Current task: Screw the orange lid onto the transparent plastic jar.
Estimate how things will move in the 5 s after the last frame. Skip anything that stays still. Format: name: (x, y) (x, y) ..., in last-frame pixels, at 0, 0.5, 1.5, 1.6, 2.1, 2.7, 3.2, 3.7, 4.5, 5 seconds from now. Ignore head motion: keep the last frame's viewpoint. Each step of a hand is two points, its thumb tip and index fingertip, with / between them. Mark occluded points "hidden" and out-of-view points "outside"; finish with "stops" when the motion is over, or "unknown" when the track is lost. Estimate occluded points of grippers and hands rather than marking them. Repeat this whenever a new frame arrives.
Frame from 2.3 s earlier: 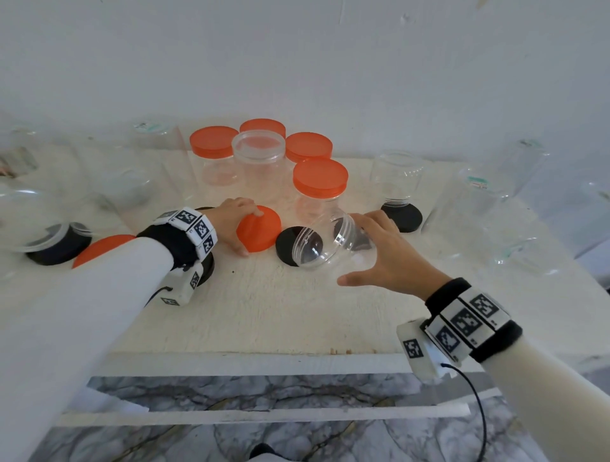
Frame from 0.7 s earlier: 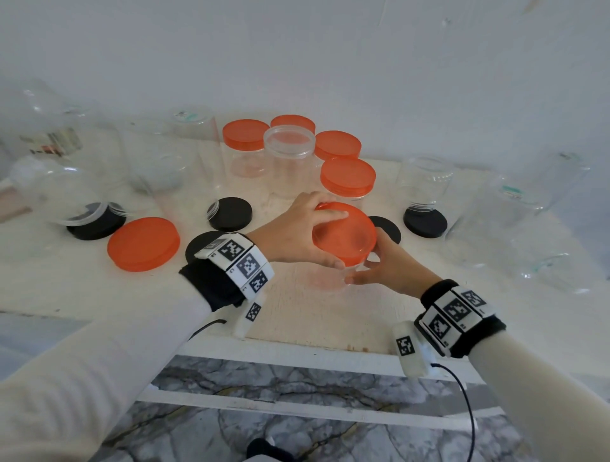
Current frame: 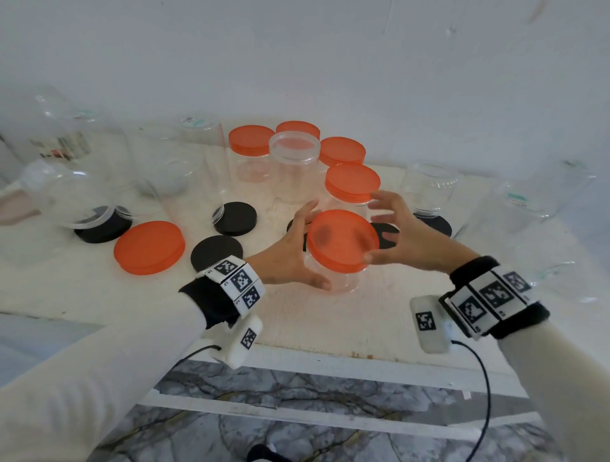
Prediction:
orange lid: (342, 240) (334, 243) (333, 248) (334, 249) (336, 250) (336, 249) (337, 251) (339, 249) (339, 252) (343, 248)
left hand: (340, 291)/(318, 203) (330, 281)/(334, 228) (329, 282)/(334, 237) (329, 281)/(334, 236) (331, 282)/(337, 234) (327, 283)/(336, 236) (331, 282)/(337, 235) (327, 283)/(337, 238) (332, 284)/(338, 240) (327, 283)/(339, 243)
right hand: (358, 260)/(368, 194) (343, 271)/(308, 211) (348, 279)/(301, 230) (350, 278)/(301, 230) (357, 278)/(304, 230) (343, 283)/(309, 222) (358, 280)/(302, 235) (324, 278)/(316, 219) (367, 273)/(305, 241) (327, 270)/(324, 217)

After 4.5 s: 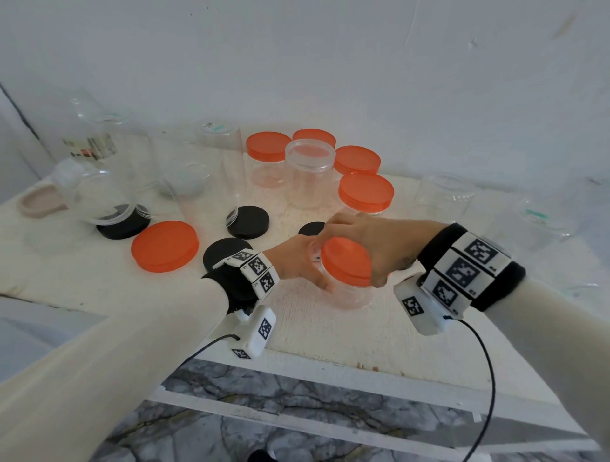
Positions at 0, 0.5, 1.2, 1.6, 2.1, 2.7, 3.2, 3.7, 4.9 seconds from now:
right hand: (376, 284)/(315, 248) (335, 278)/(335, 225) (330, 273)/(335, 222) (348, 291)/(313, 239) (354, 292)/(309, 245) (337, 285)/(316, 230) (350, 290)/(312, 244) (339, 280)/(321, 236) (352, 289)/(313, 245)

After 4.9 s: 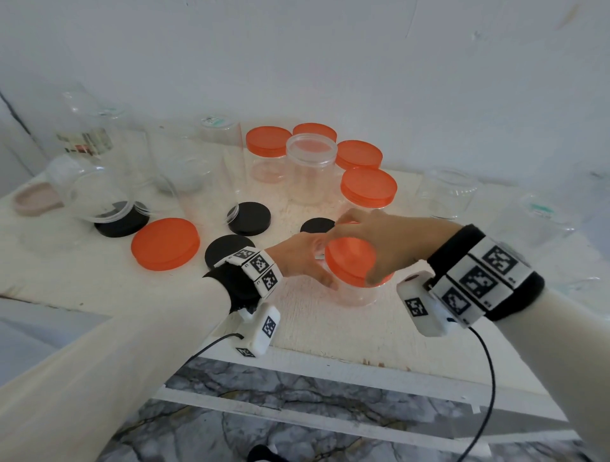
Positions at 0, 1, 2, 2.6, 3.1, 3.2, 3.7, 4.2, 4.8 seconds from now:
orange lid: (355, 259) (354, 257) (418, 227) (434, 198) (410, 187) (406, 186) (397, 176) (396, 172) (401, 174)
short transparent plastic jar: (354, 289) (353, 289) (396, 242) (413, 213) (397, 206) (394, 205) stops
left hand: (340, 287)/(353, 242) (339, 288)/(350, 246) (345, 228)/(352, 208) (370, 210)/(377, 178) (354, 209)/(360, 178) stops
right hand: (358, 286)/(318, 241) (353, 291)/(319, 235) (407, 262)/(406, 192) (420, 225)/(433, 167) (402, 216)/(403, 161) (399, 214)/(399, 165) (394, 197)/(391, 173) (391, 191)/(389, 167) (424, 193)/(439, 166)

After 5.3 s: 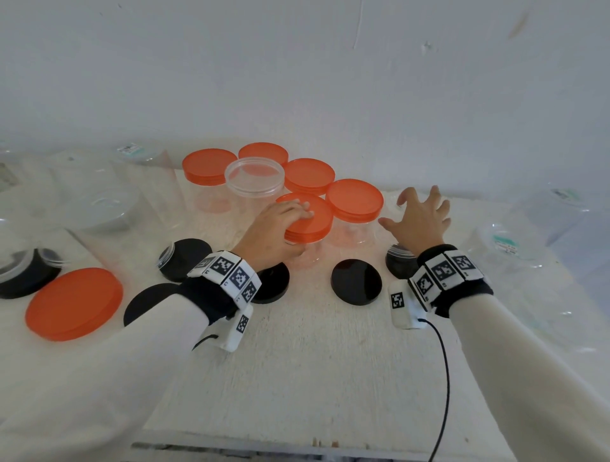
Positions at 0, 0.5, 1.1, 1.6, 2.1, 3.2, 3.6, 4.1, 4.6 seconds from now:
orange lid: (74, 303) (74, 303) (74, 303) (74, 303) (86, 300) (103, 276) (166, 279) (211, 310) (234, 320)
short transparent plastic jar: (412, 235) (412, 236) (405, 187) (99, 193) outside (36, 347) (134, 381) (156, 392) (154, 414)
closed jar with orange lid: (306, 229) (305, 229) (304, 231) (273, 240) stops
left hand: (306, 243)/(311, 209) (304, 243)/(312, 209) (306, 246)/(312, 207) (195, 267)/(201, 240) (89, 341)/(97, 276) (97, 326)/(116, 235) (161, 325)/(177, 242) (205, 358)/(231, 274) (228, 371)/(248, 286)
right hand: (385, 221)/(401, 206) (382, 227)/(414, 202) (378, 202)/(407, 139) (218, 210)/(283, 126) (159, 271)/(186, 189) (199, 331)/(228, 248) (245, 377)/(253, 283) (250, 366)/(253, 296) (248, 365)/(251, 294)

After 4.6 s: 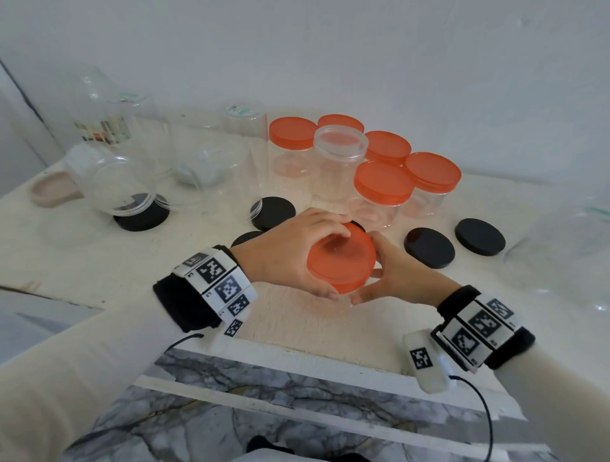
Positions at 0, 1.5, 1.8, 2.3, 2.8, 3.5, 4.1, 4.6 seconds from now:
orange lid: (341, 257) (328, 260) stops
short transparent plastic jar: (342, 291) (329, 294) stops
left hand: (339, 297)/(351, 232) (312, 296)/(335, 240) (312, 296)/(334, 238) (313, 295)/(337, 235) (311, 295)/(334, 236) (307, 297)/(334, 241) (308, 296)/(333, 239) (317, 298)/(336, 233)
right hand: (347, 300)/(348, 241) (353, 288)/(287, 241) (318, 289)/(304, 225) (350, 293)/(290, 240) (331, 294)/(296, 229) (338, 294)/(289, 237) (334, 300)/(286, 234) (348, 298)/(285, 242)

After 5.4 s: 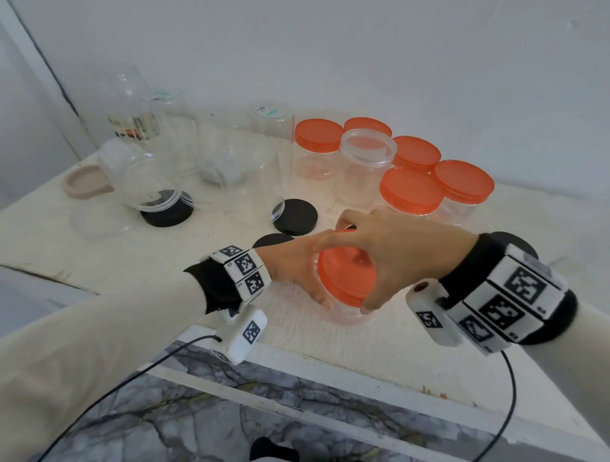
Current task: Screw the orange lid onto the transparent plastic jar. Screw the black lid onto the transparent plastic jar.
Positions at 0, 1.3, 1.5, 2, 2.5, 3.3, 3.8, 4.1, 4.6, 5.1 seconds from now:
orange lid: (350, 272) (401, 264) (426, 261) (422, 252) (373, 218) (368, 197) (352, 197) stops
short transparent plastic jar: (348, 308) (392, 298) (413, 293) (410, 286) (368, 251) (354, 232) (346, 229) stops
black lid: hidden (360, 244) (366, 245) (347, 258) (304, 218) (338, 207) (526, 238) (549, 246) (562, 227) (564, 228)
tall transparent plastic jar: hidden (594, 267) (594, 267) (594, 267) (594, 267) (594, 267) (594, 267) (594, 267) (585, 256) (545, 270)
left hand: (337, 308)/(356, 242) (340, 264)/(352, 233) (354, 263)/(370, 228) (335, 274)/(351, 242) (306, 246)/(311, 200) (343, 235)/(340, 185) (536, 272)/(518, 215) (564, 278)/(535, 221) (572, 254)/(546, 200) (574, 254)/(545, 202)
right hand: (360, 314)/(306, 249) (403, 309)/(376, 233) (417, 300)/(409, 234) (431, 298)/(413, 240) (387, 258)/(371, 222) (391, 236)/(385, 201) outside outside outside outside

